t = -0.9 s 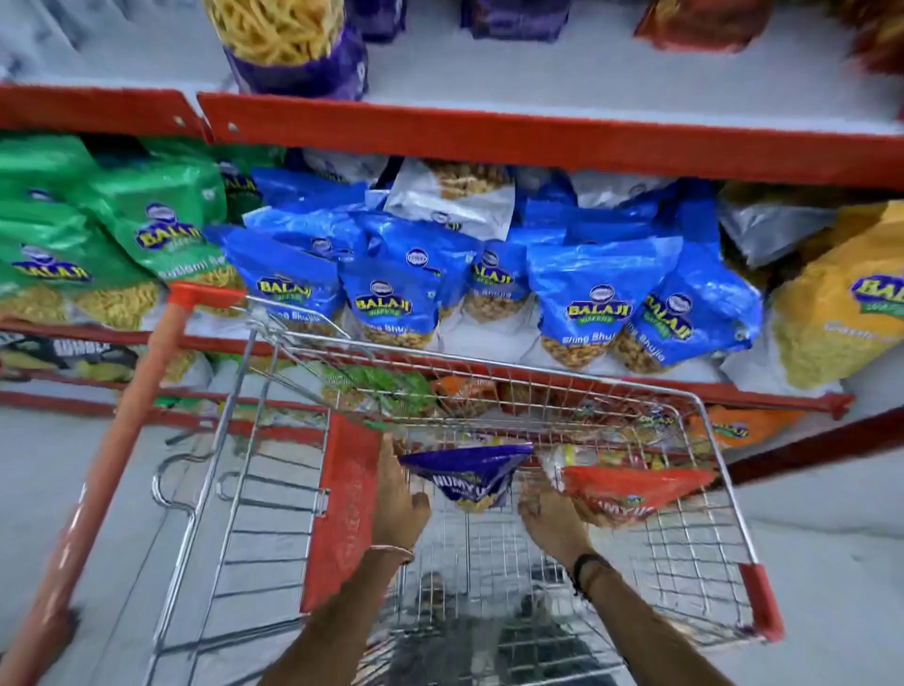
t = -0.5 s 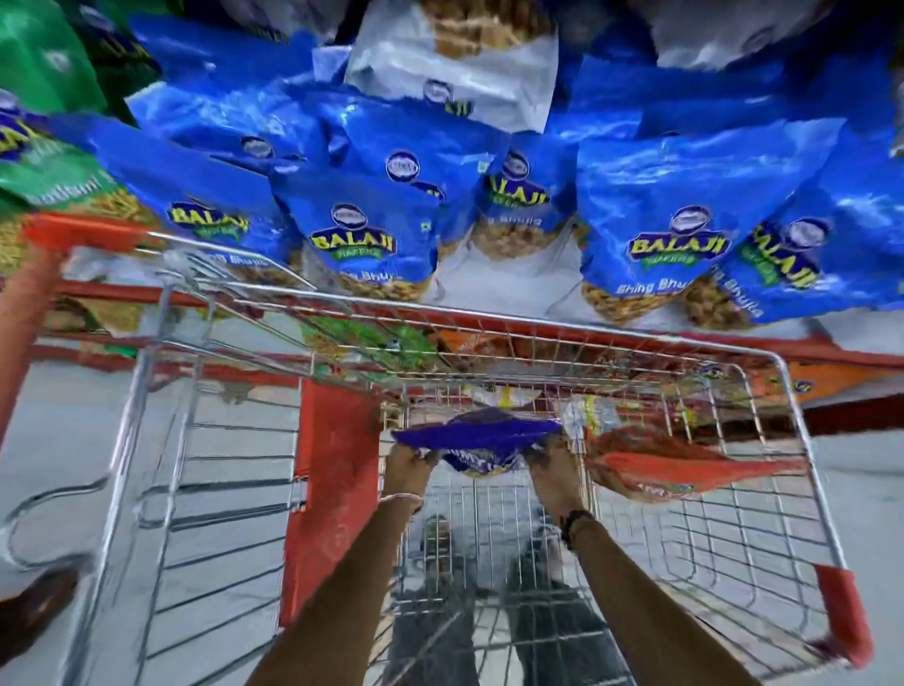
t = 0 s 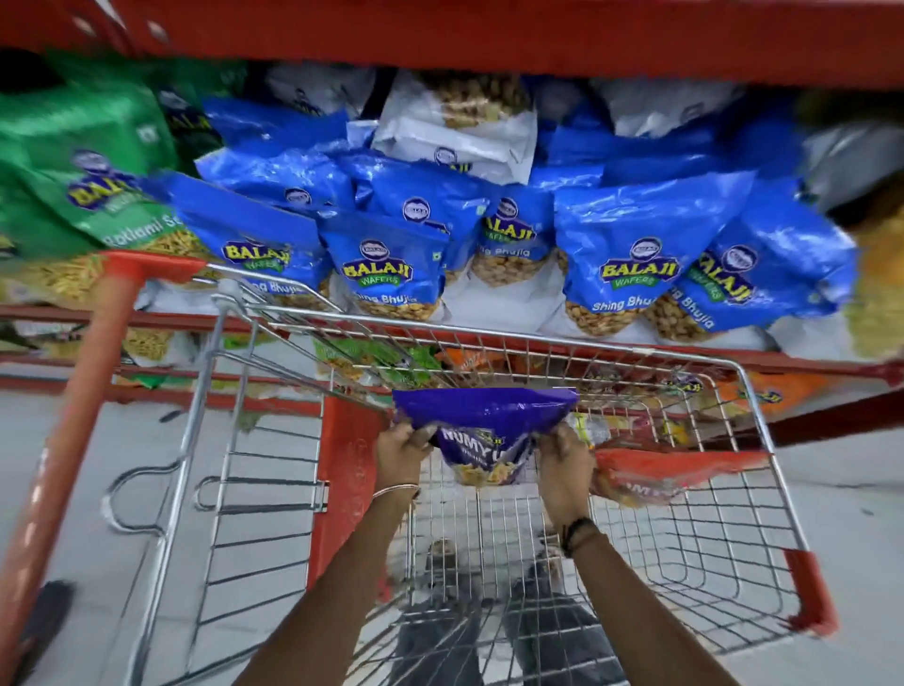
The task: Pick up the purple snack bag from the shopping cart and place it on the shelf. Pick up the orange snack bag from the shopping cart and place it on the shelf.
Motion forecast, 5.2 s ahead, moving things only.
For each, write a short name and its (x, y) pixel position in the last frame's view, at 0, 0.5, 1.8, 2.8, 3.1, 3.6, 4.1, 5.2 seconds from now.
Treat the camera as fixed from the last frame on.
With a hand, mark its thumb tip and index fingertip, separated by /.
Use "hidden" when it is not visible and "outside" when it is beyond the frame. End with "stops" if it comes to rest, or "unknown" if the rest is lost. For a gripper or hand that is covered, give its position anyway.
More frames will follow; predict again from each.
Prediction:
purple Numyums snack bag: (483, 433) (529, 228) outside outside stops
orange Numyums snack bag: (667, 474) (667, 474) (667, 474) (667, 474) (667, 474) (654, 467) (645, 454) outside
left hand: (426, 439)/(440, 433) (368, 197)/(371, 187) outside (567, 84)/(573, 21) (581, 419)/(575, 387) (598, 487)/(597, 462) (587, 447)/(602, 461) outside
right hand: (545, 439)/(530, 433) (652, 237)/(657, 269) outside (891, 108)/(783, 118) (722, 475)/(705, 520) (710, 503)/(717, 461) (708, 472)/(701, 460) unknown

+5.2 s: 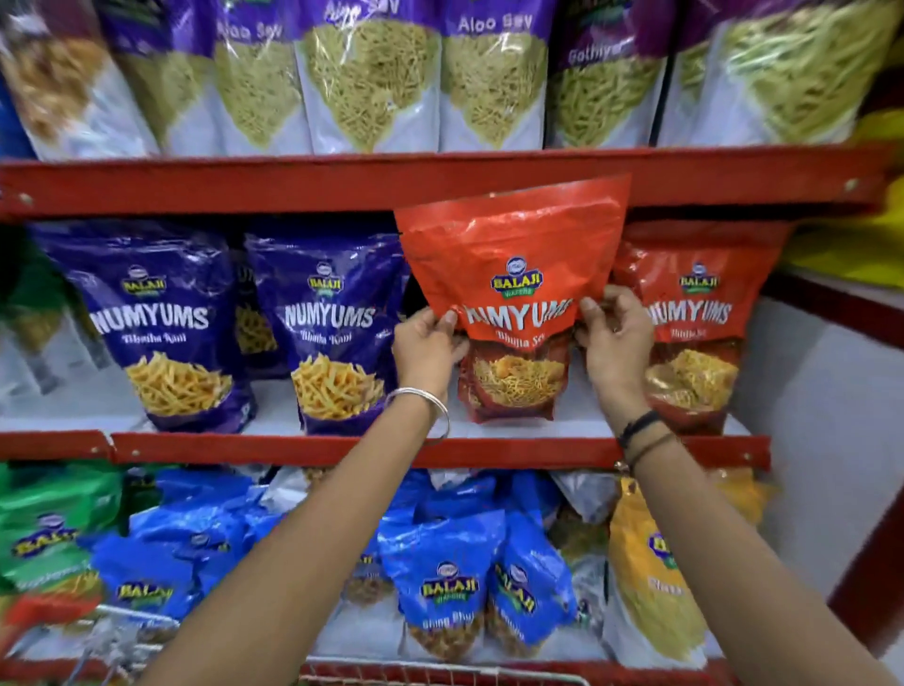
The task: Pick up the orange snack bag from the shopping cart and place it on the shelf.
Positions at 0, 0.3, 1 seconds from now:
left hand: (452, 315)/(458, 317) (459, 313)/(467, 309) (462, 332)/(462, 320)
right hand: (586, 298)/(583, 292) (559, 300)/(558, 297) (571, 328)/(548, 374)

